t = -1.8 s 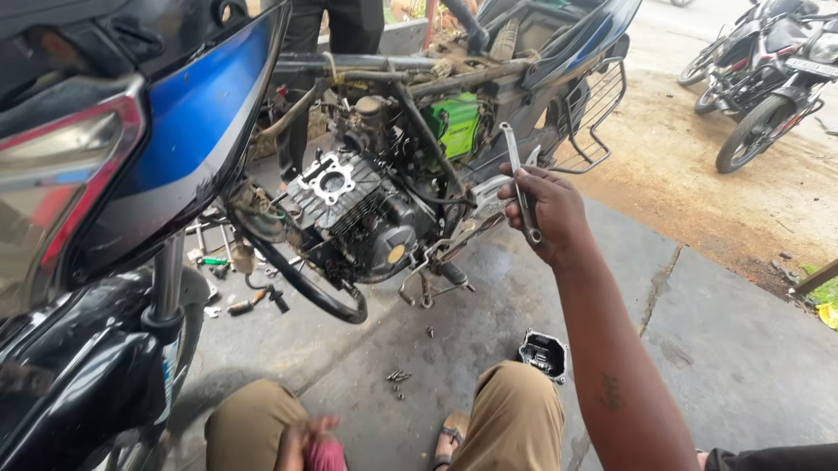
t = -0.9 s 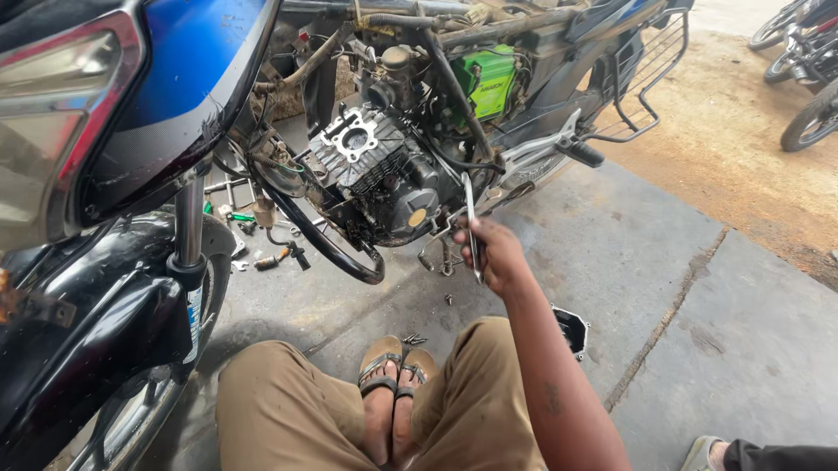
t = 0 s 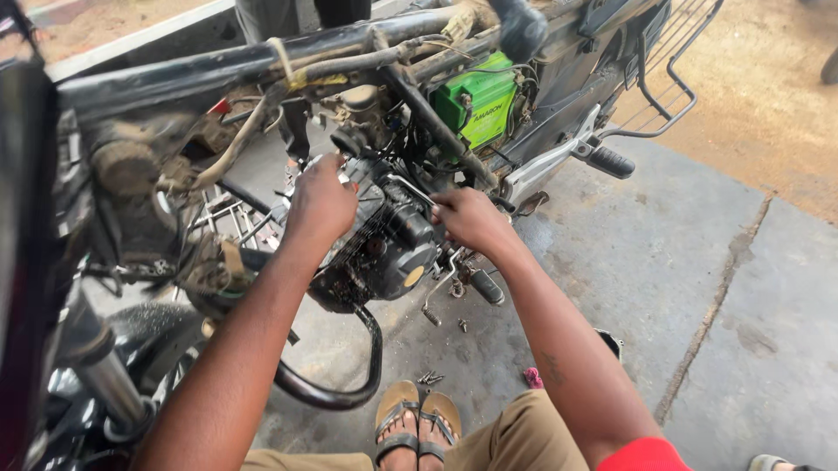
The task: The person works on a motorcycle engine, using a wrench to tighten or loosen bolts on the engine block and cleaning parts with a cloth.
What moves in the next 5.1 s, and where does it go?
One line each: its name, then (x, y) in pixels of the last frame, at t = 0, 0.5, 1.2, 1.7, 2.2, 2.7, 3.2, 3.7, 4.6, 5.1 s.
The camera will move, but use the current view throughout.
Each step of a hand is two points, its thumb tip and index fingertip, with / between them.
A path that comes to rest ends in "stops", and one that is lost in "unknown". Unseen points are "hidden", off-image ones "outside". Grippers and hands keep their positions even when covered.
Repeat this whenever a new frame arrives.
silver ring wrench: (427, 200) (400, 173) (448, 203) (459, 202) (421, 199) (420, 201) (444, 201) (416, 173) (369, 146) (413, 197)
left hand: (354, 180)/(338, 156) (363, 216)/(349, 180) (348, 200)/(348, 177) (351, 189)/(349, 173) (355, 185)/(353, 174) (364, 185)/(366, 163) (346, 183)/(349, 171) (340, 189)/(344, 170) (350, 202)/(345, 185) (347, 198)/(350, 185)
right hand: (440, 209)/(436, 200) (409, 175)/(414, 180) (453, 214)/(443, 208) (467, 191)/(460, 194) (428, 225)/(430, 202) (429, 220)/(429, 198) (436, 196)/(435, 193) (395, 172)/(396, 166) (366, 163)/(372, 172) (401, 199)/(396, 191)

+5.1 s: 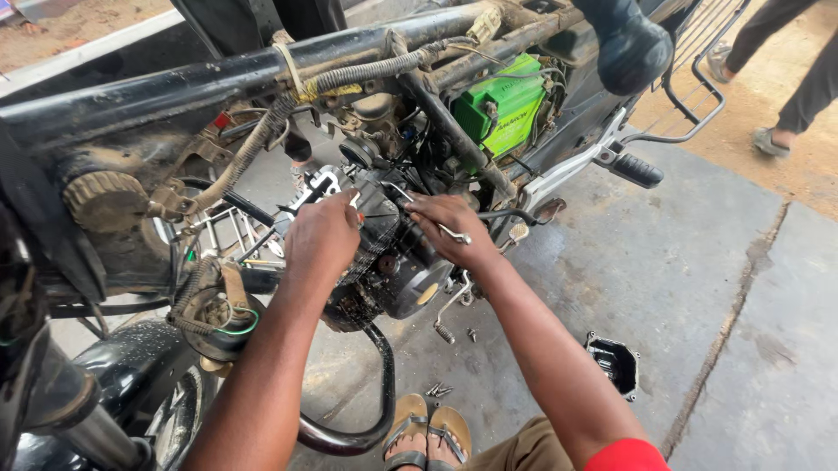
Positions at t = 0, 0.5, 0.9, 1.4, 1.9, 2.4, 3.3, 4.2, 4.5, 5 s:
silver ring wrench: (427, 216) (368, 142) (388, 180) (439, 214) (365, 147) (418, 180) (386, 190) (388, 182) (397, 180) (413, 182)
left hand: (351, 215)/(355, 198) (356, 213)/(356, 194) (361, 211)/(358, 192) (355, 213)/(358, 198) (387, 242)/(373, 219) (389, 244)/(371, 219) (315, 224)/(283, 176) (375, 233)/(322, 190) (386, 255)/(316, 166) (295, 164)/(359, 213)
right hand: (413, 219)/(408, 208) (359, 161)/(365, 161) (381, 189)/(381, 185) (418, 210)/(413, 200) (352, 156)/(368, 168) (392, 173)/(388, 177) (368, 189)/(375, 186) (369, 187)/(375, 189) (375, 182)/(381, 183) (387, 178)/(382, 184)

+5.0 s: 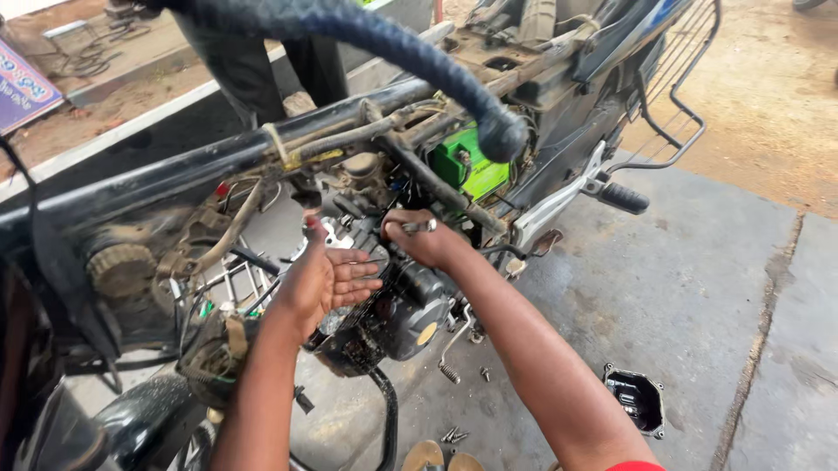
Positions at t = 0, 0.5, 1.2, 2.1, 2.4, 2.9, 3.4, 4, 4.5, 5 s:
silver ring wrench: (414, 226) (391, 209) (403, 260) (450, 289) (444, 256) (409, 236) (385, 233) (385, 236) (422, 253) (420, 224)
left hand: (308, 220)/(367, 258) (382, 283)/(350, 241) (370, 263)/(363, 240) (358, 227)/(348, 219) (371, 220)/(346, 220) (365, 217)/(344, 203) (372, 232)/(350, 204) (366, 231)/(344, 206) (361, 224)/(343, 204) (367, 214)/(343, 201)
right hand: (390, 225)/(387, 231) (373, 223)/(374, 227) (383, 259)/(383, 253) (474, 297)/(450, 277) (455, 269)/(455, 246) (428, 245)/(421, 242) (406, 244)/(410, 254) (400, 242)/(392, 241) (420, 250)/(427, 263) (439, 225)/(426, 216)

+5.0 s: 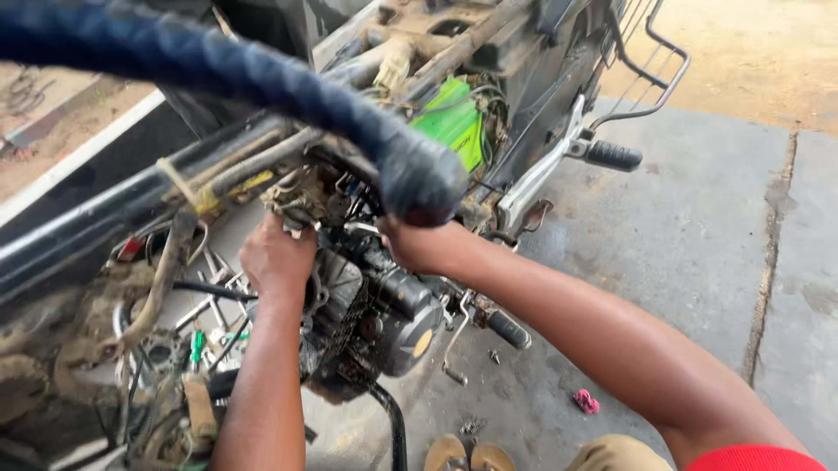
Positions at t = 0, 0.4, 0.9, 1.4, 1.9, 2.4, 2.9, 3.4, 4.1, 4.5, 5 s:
silver ring wrench: (375, 230) (361, 252) (381, 250) (402, 248) (368, 258) (360, 258) (387, 263) (362, 342) (410, 342) (412, 309) (366, 258)
left hand: (312, 227)/(279, 217) (309, 232)/(283, 222) (309, 233)/(285, 226) (313, 238)/(286, 226) (313, 238)/(289, 229) (309, 240)/(287, 237) (313, 238)/(286, 231) stops
right hand: (396, 229)/(379, 219) (374, 257)/(369, 257) (357, 260)/(363, 263) (416, 259)/(413, 258) (381, 266)/(369, 255) (391, 275)/(371, 256) (400, 298)/(392, 271) (399, 373)/(370, 337) (419, 372)/(415, 339) (428, 348)/(429, 316) (386, 268)/(385, 269)

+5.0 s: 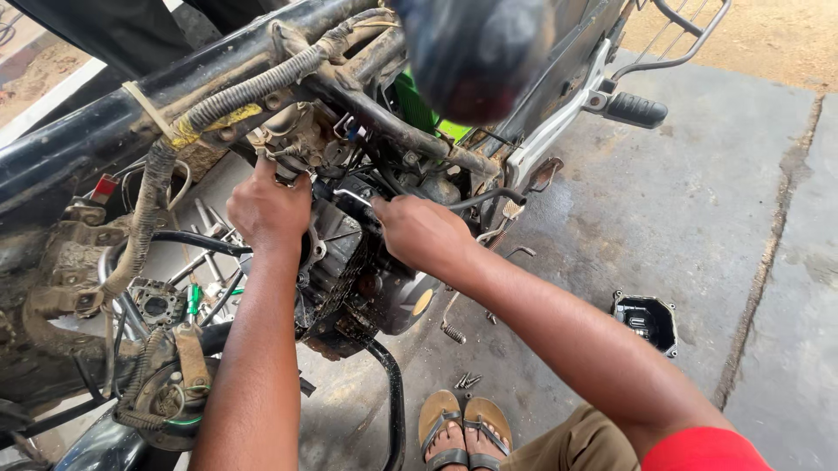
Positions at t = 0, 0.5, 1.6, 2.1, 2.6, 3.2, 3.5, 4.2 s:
silver ring wrench: (365, 201) hidden (374, 200) (334, 186) (355, 206) (354, 197) (417, 259) (502, 344)
right hand: (387, 213)/(386, 214) (355, 196)/(358, 205) (392, 213)/(383, 193) (355, 216)/(366, 222) (381, 252)/(374, 218) (389, 213)/(387, 211) (347, 199)/(355, 205) (494, 355)/(494, 356)

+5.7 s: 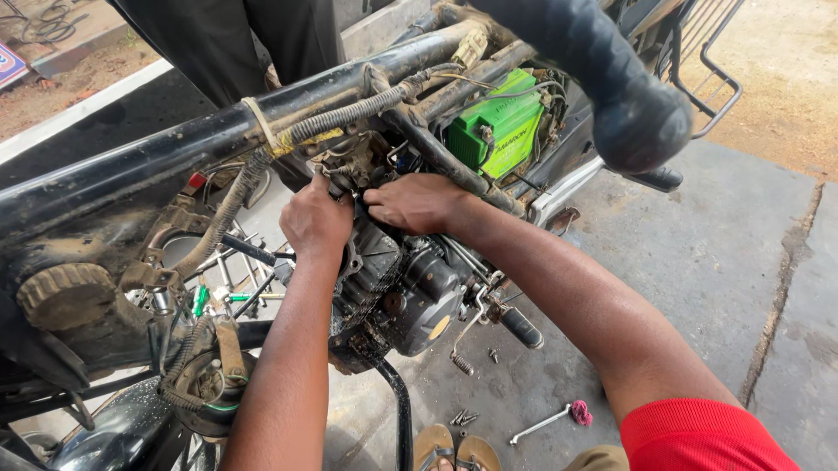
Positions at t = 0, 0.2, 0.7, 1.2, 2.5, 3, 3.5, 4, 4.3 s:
right hand: (374, 212)/(378, 206) (372, 211)/(378, 206) (381, 213)/(380, 213) (387, 213)/(384, 214) (386, 214)/(372, 203) (368, 217)/(371, 212) (372, 208)/(377, 211) (381, 210)/(362, 199) (381, 210)/(367, 202)

